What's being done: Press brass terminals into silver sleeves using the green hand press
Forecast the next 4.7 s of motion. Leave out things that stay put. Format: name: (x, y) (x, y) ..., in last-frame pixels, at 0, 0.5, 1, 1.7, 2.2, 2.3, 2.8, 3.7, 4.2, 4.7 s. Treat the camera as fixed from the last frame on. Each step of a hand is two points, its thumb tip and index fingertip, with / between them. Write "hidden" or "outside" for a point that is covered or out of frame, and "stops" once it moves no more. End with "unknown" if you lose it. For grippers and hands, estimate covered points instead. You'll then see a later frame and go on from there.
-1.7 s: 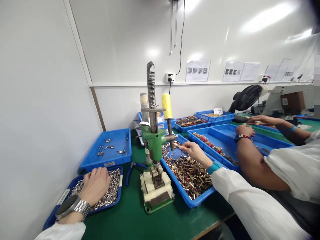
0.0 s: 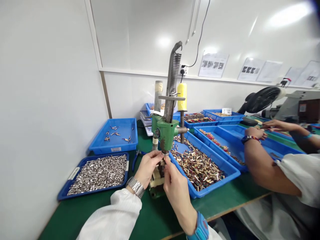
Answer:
press lever with yellow handle: (182, 100) (182, 100) (188, 104) (182, 100) stops
brass terminal: hidden hidden hidden hidden hidden hidden hidden (190, 149) (164, 156) (164, 158)
left hand: (166, 154)/(166, 156) (165, 157)/(165, 158) (164, 158)/(165, 159) (166, 156)/(166, 155) (120, 149)/(120, 150) (117, 157)/(117, 159) (117, 162)/(116, 165) (157, 149)/(157, 151) (162, 152)/(161, 152) (165, 154)/(163, 154)
right hand: (167, 170)/(164, 156) (191, 113)/(185, 110) (186, 72)/(182, 80) unknown

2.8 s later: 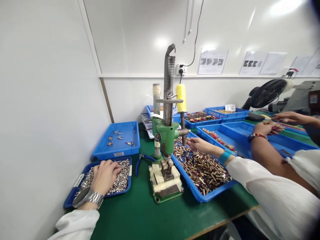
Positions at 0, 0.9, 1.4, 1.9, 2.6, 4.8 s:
brass terminal: hidden (192, 151) (165, 159) (166, 161) (167, 160) hidden
left hand: (119, 167)/(119, 170) (159, 152)/(159, 155) (163, 155)/(163, 155) (167, 157)/(165, 157) (167, 158)/(167, 158) (143, 148)/(142, 150)
right hand: (185, 143)/(191, 147) (192, 150)/(193, 153) (167, 160)/(168, 162) (168, 166)/(166, 164) (167, 166)/(165, 161) unknown

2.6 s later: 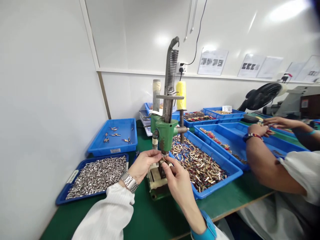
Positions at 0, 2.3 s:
left hand: (165, 155)/(164, 155) (141, 145)/(140, 147)

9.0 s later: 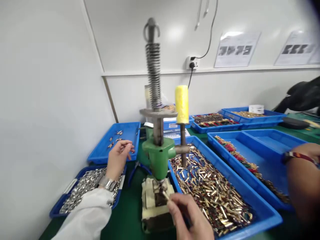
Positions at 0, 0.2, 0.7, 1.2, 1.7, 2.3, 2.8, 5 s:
left hand: (133, 145)/(132, 145) (146, 161)/(145, 159) (154, 179)/(153, 180) (157, 182)/(158, 183) (157, 184)/(159, 183) (158, 186)/(159, 183) (158, 186)/(159, 184) (125, 166)/(127, 172)

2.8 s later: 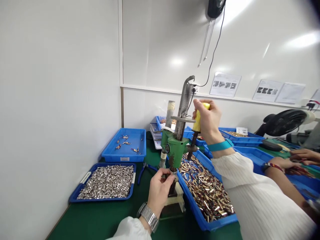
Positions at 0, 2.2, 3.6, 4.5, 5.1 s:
press lever with yellow handle: (198, 121) (193, 119) (193, 119) (193, 119) (204, 122)
left hand: (174, 175)/(173, 175) (142, 161)/(142, 167) (171, 168)/(170, 174) (174, 174)/(174, 176) (174, 175)/(173, 179)
right hand: (195, 100)/(199, 104) (193, 163)/(197, 169) (173, 175)/(171, 176) (201, 91)/(199, 98) (227, 95)/(214, 98)

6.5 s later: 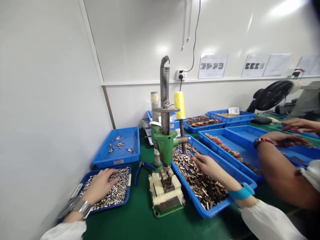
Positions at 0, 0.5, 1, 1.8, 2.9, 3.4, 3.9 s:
left hand: (118, 175)/(119, 172) (116, 175)/(115, 179) (114, 174)/(110, 179) (155, 166)/(159, 168) (166, 168)/(167, 170) (166, 172)/(166, 173) (167, 172)/(167, 171)
right hand: (192, 159)/(192, 165) (184, 166)/(188, 169) (189, 156)/(193, 158) (169, 176)/(169, 179) (166, 191)/(166, 171) (172, 200)/(163, 188) (174, 87)/(177, 88)

